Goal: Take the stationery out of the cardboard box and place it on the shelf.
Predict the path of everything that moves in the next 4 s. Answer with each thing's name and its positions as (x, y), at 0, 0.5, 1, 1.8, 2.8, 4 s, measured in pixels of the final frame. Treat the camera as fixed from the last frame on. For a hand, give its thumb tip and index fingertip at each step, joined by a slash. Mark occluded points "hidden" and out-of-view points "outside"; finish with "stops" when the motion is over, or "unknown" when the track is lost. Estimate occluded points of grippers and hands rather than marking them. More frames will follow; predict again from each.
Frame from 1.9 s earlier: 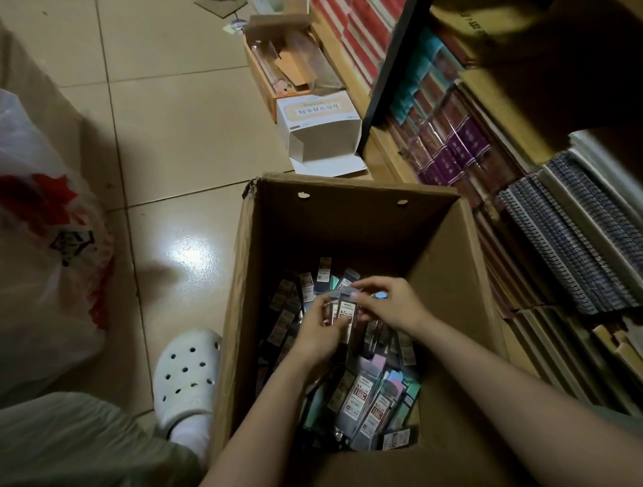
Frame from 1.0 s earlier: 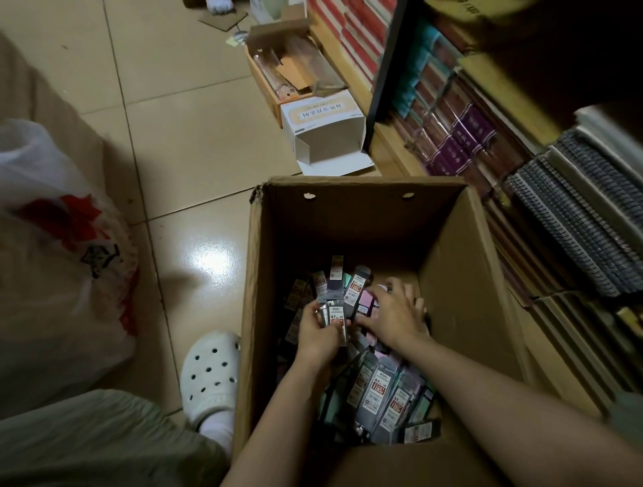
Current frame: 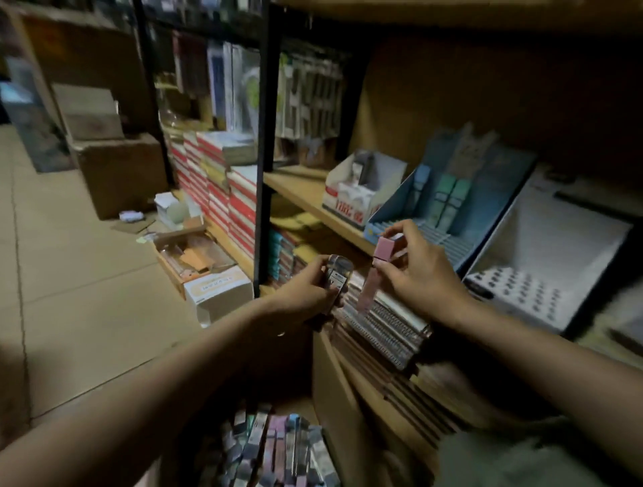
bunch of grey pencil lead cases: (335, 281) (370, 236) (385, 235) (383, 241) (374, 191) (369, 175)
pink pencil lead case: (375, 274) (482, 183) (472, 207) (462, 214) stops
left hand: (335, 288)/(343, 262) (378, 239)/(380, 211) (391, 236)/(393, 211) (390, 240)/(393, 219) (373, 195)/(376, 180) (358, 221)/(359, 185)
right hand: (373, 263)/(383, 240) (482, 172)/(502, 144) (472, 197)/(486, 175) (473, 196)/(481, 189) (378, 165)/(375, 158) (371, 157)/(376, 151)

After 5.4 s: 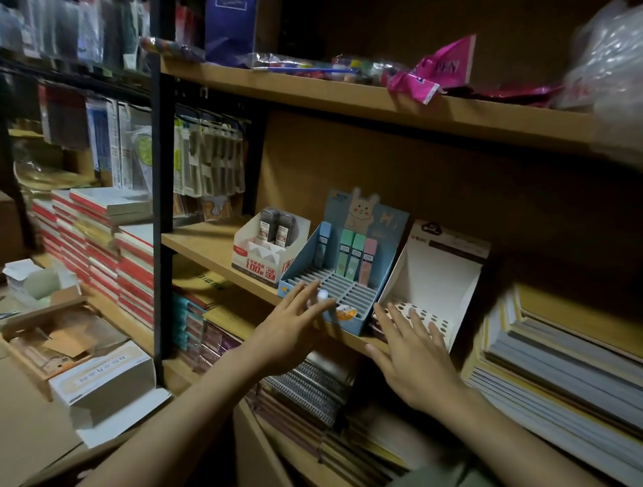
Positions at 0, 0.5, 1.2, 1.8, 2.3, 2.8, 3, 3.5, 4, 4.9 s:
grey pencil lead case: hidden hidden hidden outside (203, 444) (233, 303) (241, 283) (272, 285) (298, 288) (297, 291)
pink pencil lead case: hidden hidden hidden hidden (227, 442) (290, 298) (306, 238) (337, 234) (377, 260) (378, 267)
left hand: (319, 336)/(333, 293) (290, 382)/(289, 374) outside outside (202, 455)/(204, 409) (239, 298)/(240, 258) (246, 277)/(239, 246) (273, 278)/(272, 263) (299, 282)/(299, 275) (296, 286)/(297, 280)
right hand: (366, 338)/(377, 298) (297, 369)/(295, 367) outside outside (227, 406)/(223, 398) (304, 263)/(302, 258) (320, 210)/(319, 206) (340, 200)/(343, 197) (377, 237)/(378, 232) (381, 247)/(386, 246)

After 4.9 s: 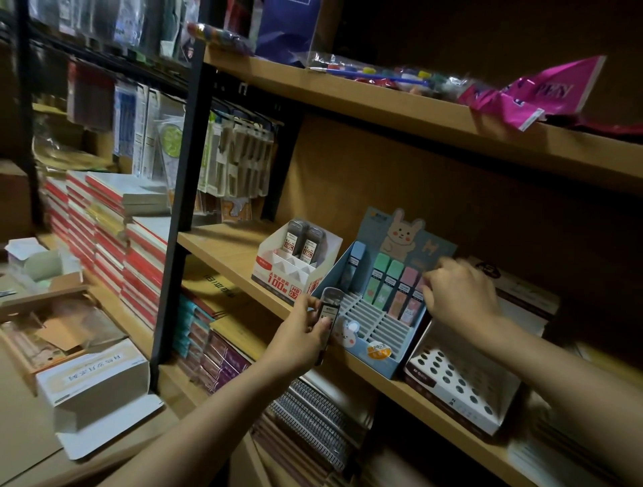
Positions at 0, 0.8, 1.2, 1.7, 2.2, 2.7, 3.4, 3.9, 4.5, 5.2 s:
grey pencil lead case: (325, 319) (327, 220) (313, 239) (308, 247) stops
grey pencil lead case: hidden hidden hidden hidden hidden hidden outside outside (268, 372) (327, 309)
pink pencil lead case: hidden hidden hidden hidden hidden outside outside outside (327, 378) (415, 288)
left hand: (327, 315)/(328, 307) (306, 292)/(297, 255) (306, 290)/(306, 261) (299, 298)/(299, 262) outside outside outside outside (271, 370)/(281, 337) (328, 298)/(330, 297)
right hand: (422, 280)/(426, 278) (330, 202)/(335, 191) (312, 226)/(318, 213) (319, 218)/(319, 204) outside outside outside outside (323, 363)/(334, 334) (414, 274)/(424, 256)

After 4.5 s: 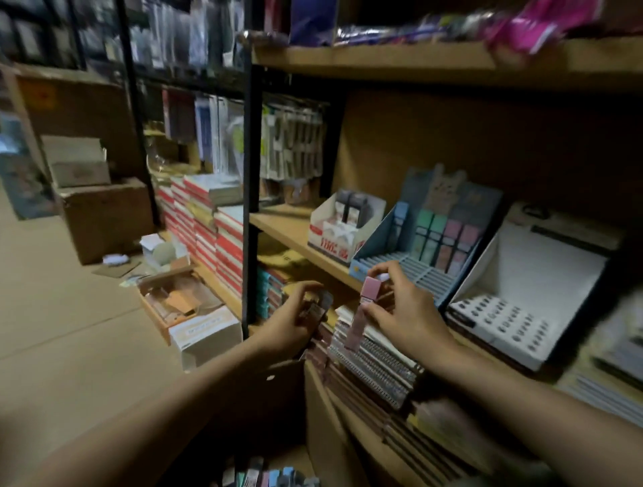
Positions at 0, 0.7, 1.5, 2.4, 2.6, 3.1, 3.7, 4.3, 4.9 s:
grey pencil lead case: (315, 310) (361, 259) (359, 266) (361, 195) (352, 198) (350, 214) stops
pink pencil lead case: (362, 313) (447, 236) (441, 247) (435, 250) stops
grey pencil lead case: hidden hidden hidden hidden hidden hidden hidden outside (251, 474)
left hand: (321, 312)/(326, 286) (364, 251)/(366, 251) (362, 260)/(364, 259) (347, 241)/(343, 215) (348, 250)/(348, 223) (348, 255)/(347, 225) (326, 283)/(327, 272) outside (258, 482)/(248, 469)
right hand: (360, 303)/(367, 278) (448, 224)/(457, 206) (441, 240)/(448, 225) (371, 177)/(376, 165) (360, 180)/(364, 170) (353, 206)/(356, 196) (331, 268)/(330, 260) outside outside/(273, 463)

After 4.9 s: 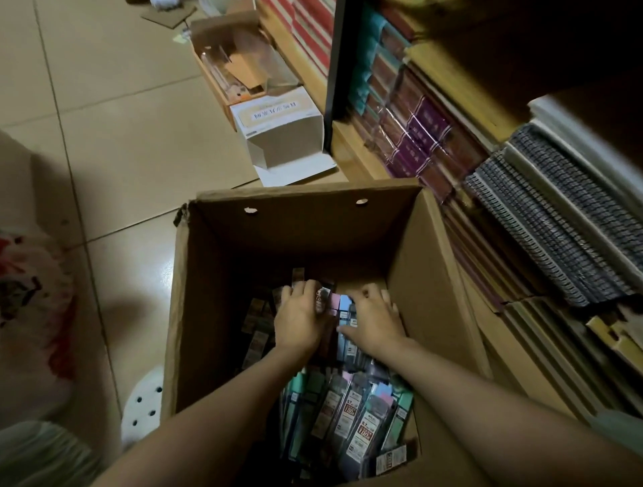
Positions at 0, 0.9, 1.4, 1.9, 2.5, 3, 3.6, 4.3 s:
grey pencil lead case: (321, 300) (317, 298) (441, 207) hidden outside outside outside hidden
blue pencil lead case: (344, 321) (350, 293) (487, 233) hidden hidden hidden outside hidden
left hand: (328, 306)/(319, 290) (316, 301)/(307, 302) (423, 226)/(429, 191) outside outside outside outside unknown
right hand: (337, 323)/(347, 291) (352, 277)/(353, 265) (508, 199)/(534, 160) unknown

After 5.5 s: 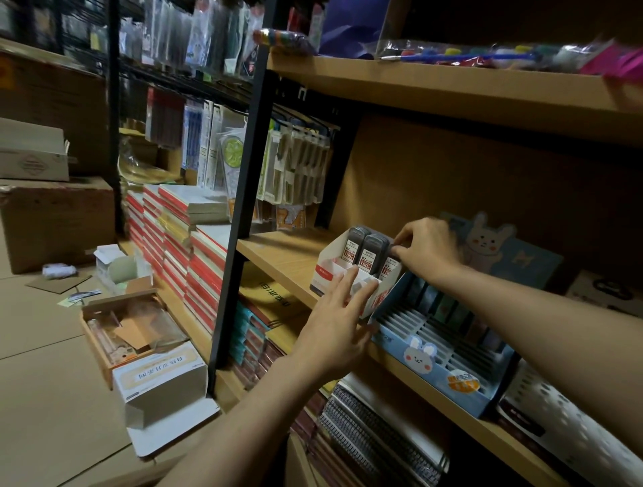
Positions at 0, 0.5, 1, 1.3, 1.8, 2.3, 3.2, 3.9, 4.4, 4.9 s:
bunch of grey pencil lead cases: hidden hidden hidden hidden outside outside outside outside outside (322, 407)
pink pencil lead case: hidden hidden outside outside outside outside hidden outside outside (399, 387)
left hand: (376, 324)/(376, 272) (358, 356)/(362, 337) outside outside outside outside outside outside outside (327, 407)/(326, 391)
right hand: (393, 245)/(395, 240) (399, 294)/(393, 288) outside outside outside outside outside outside (280, 486)/(287, 451) (404, 377)/(424, 348)

